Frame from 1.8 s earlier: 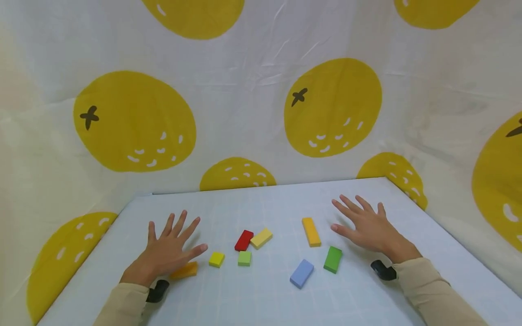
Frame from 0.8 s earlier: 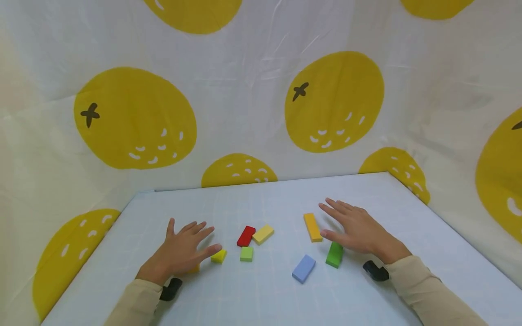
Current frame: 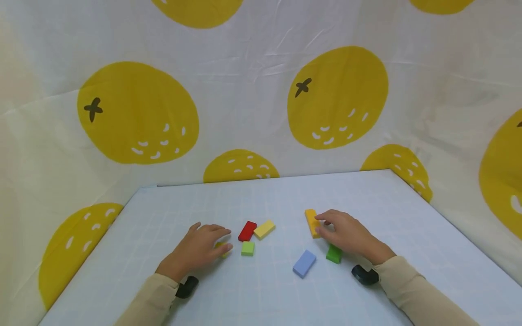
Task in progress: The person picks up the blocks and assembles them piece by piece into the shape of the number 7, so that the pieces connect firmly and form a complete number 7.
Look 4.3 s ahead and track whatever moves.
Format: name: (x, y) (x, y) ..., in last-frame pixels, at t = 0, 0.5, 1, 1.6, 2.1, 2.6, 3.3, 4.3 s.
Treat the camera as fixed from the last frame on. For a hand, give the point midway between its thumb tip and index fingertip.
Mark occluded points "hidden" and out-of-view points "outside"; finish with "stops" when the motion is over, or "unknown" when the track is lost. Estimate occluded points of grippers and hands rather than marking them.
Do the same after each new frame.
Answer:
long orange block: (313, 224) (313, 224) (313, 224) (313, 224) (315, 223) (316, 227) (317, 226) (299, 226)
left hand: (228, 243) (239, 238) (248, 230) (259, 232) stops
right hand: (316, 227) (314, 222) (312, 217) (310, 218) (312, 219) (313, 221) (317, 216) (301, 214)

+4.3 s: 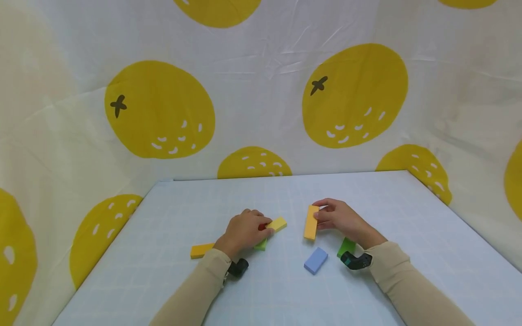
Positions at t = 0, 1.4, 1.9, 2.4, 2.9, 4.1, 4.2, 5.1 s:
long orange block: (312, 223) (289, 251) (286, 257) (288, 262) (287, 264) (286, 262) (285, 262) (284, 266)
right hand: (314, 212) (288, 238) (283, 244) (284, 247) (284, 249) (286, 251) stops

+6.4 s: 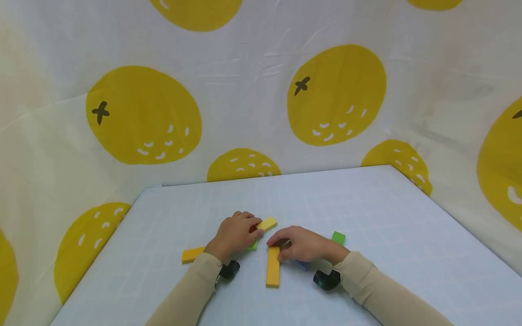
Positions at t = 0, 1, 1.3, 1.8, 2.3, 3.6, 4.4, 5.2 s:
right hand: (272, 255) (302, 232) (310, 227) (319, 226) (329, 227) stops

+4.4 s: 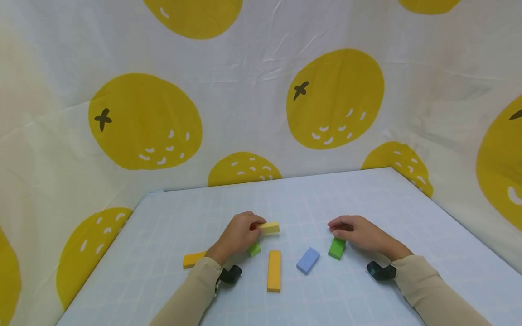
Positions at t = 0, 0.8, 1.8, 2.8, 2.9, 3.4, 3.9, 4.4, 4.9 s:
pale yellow block: (268, 228) (267, 222) (267, 223) (273, 235) stops
left hand: (264, 229) (263, 225) (266, 220) (273, 230) (273, 231) (273, 233) stops

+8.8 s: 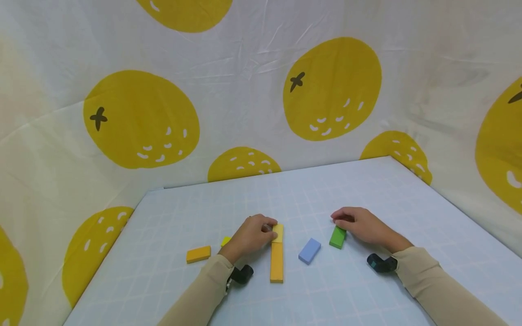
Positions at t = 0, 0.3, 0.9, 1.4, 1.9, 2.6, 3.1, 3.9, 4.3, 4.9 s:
green rectangular block: (338, 236) (338, 236) (338, 236) (338, 236) (338, 236) (336, 236) (334, 235) (334, 234) (334, 234) (330, 219)
left hand: (277, 232) (277, 232) (277, 231) (265, 218) (243, 216) (228, 224) (212, 233) (203, 247) (201, 252) (202, 254)
right hand: (335, 223) (334, 222) (335, 223) (335, 223) (338, 229) (335, 233) (335, 233) (338, 234) (331, 235) (323, 217)

